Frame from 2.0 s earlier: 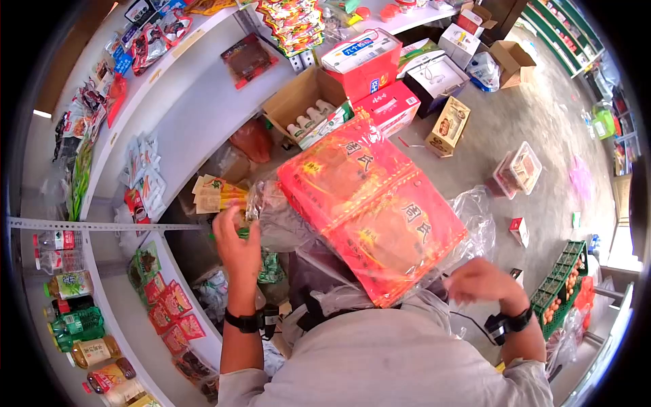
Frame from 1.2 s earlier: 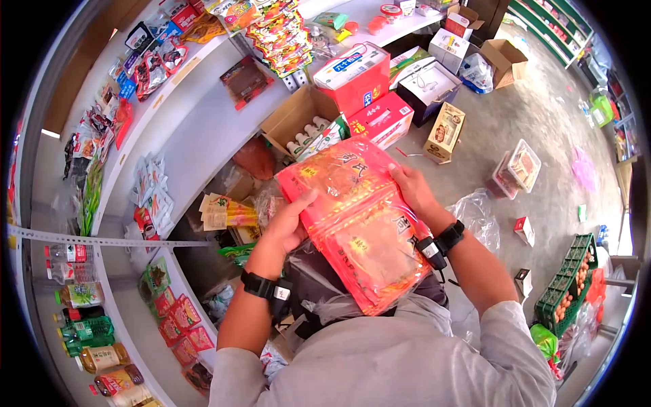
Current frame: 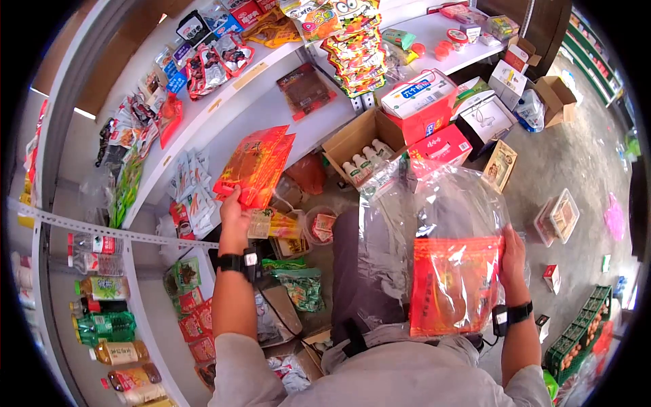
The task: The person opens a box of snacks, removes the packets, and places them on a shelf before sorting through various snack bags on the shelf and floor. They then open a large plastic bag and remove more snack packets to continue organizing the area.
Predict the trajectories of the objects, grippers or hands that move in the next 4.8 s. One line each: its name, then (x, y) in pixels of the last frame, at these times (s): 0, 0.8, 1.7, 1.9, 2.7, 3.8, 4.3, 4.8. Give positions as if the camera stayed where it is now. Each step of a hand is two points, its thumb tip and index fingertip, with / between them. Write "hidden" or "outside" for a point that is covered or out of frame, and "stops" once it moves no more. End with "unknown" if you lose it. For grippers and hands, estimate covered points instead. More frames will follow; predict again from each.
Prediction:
large clear plastic bag: (453, 239) (459, 237) (531, 261) (556, 242) (550, 271) hidden hidden hidden
stack of red snack packets: (256, 166) (265, 111) stops
stack of red snack packets: (455, 285) (447, 283) (413, 255) (415, 256) (415, 256) (418, 238) (404, 256) (401, 271)
left hand: (236, 184)/(238, 180) (359, 173)/(368, 172) (397, 237)/(386, 213) (390, 246)/(379, 229) (391, 253)/(384, 256) (410, 259)/(409, 257) (395, 243)/(388, 233) (398, 253)/(393, 251)
right hand: (511, 226)/(500, 237) (516, 228)/(506, 238) (601, 242)/(588, 232) (629, 254)/(620, 242) (580, 234)/(578, 229) (462, 146)/(464, 148) (464, 157)/(465, 158) (458, 163)/(459, 164)

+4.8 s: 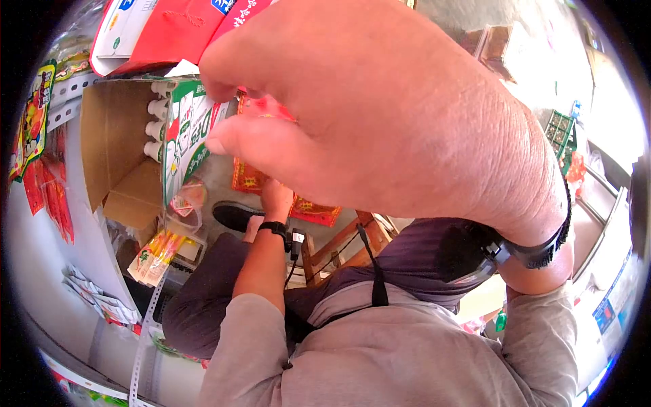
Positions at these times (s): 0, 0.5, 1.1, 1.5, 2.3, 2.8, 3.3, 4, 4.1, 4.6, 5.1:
stack of red snack packets: (310, 207) (320, 211) hidden hidden (336, 153) (245, 271) outside (107, 273) (100, 266) (29, 177) (46, 301)
left hand: (292, 182)/(285, 180) (320, 171)/(309, 159) (297, 154)/(293, 146) (308, 195)/(309, 191) (309, 193)/(302, 188) (275, 280)/(262, 272) outside (64, 207)/(62, 211) (68, 193)/(68, 197) (170, 324)/(165, 318) (295, 291)/(284, 271)
right hand: (295, 123)/(305, 98) (301, 130)/(309, 106) (304, 141)/(313, 111) (305, 155)/(310, 124) (286, 157)/(294, 124) (290, 280)/(223, 223) (237, 385)/(204, 360) (149, 280)/(135, 243) (141, 273)/(126, 236) (57, 185)/(60, 133) (110, 292)/(76, 240)

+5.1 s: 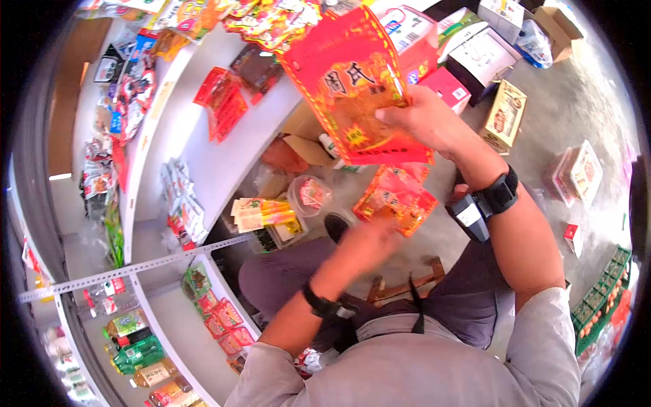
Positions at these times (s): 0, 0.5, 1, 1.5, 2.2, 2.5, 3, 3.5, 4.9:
stack of red snack packets: (222, 102) (222, 102) (224, 97) (226, 103) (219, 91) (225, 93) (227, 98) (224, 90) (229, 113)
stack of red snack packets: (354, 90) (347, 109) (349, 98) (342, 100) (338, 104) (337, 103) (339, 102) (334, 103) (330, 98)
left hand: (394, 239)/(393, 227) (234, 148)/(217, 126) (241, 96)/(223, 85) (216, 98)/(214, 100) (234, 103)/(221, 89) (225, 96)/(215, 94) (227, 95)/(210, 94) (231, 108)/(221, 86) (230, 100)/(217, 90)
right hand: (379, 116)/(369, 100) (370, 127)/(364, 114) (358, 104)/(357, 102) (354, 107)/(354, 104) (344, 110)/(342, 106) (345, 110)/(345, 107) (347, 109)/(348, 106) (343, 108)/(342, 104) (342, 104)/(340, 96)

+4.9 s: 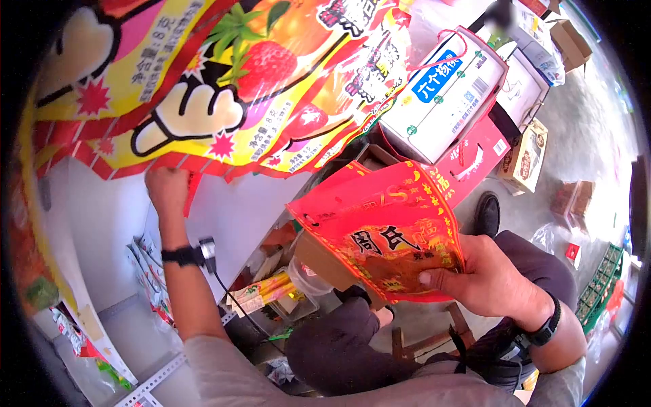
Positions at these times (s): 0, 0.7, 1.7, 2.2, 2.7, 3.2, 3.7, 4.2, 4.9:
stack of red snack packets: (190, 188) (182, 168) stops
stack of red snack packets: (384, 234) (384, 242) (210, 209) (224, 218) stops
small bunch of red snack packets: hidden hidden (408, 270) (408, 270) (417, 266) (429, 278) (434, 283) stops
left hand: (189, 172)/(166, 157) (204, 194)/(180, 178) (211, 228)/(193, 226) (429, 386)/(422, 368) (404, 269)/(390, 255) (415, 277)/(408, 272) (423, 279)/(414, 261) (422, 283)/(420, 277) (423, 269)/(420, 268)
right hand: (424, 278)/(413, 248) (422, 295)/(408, 271) (406, 323)/(400, 308) (528, 267)/(505, 261) (591, 244)/(577, 247) (592, 241)/(580, 244) (589, 247)/(576, 249) (580, 252)/(568, 253) (574, 258)/(562, 256)

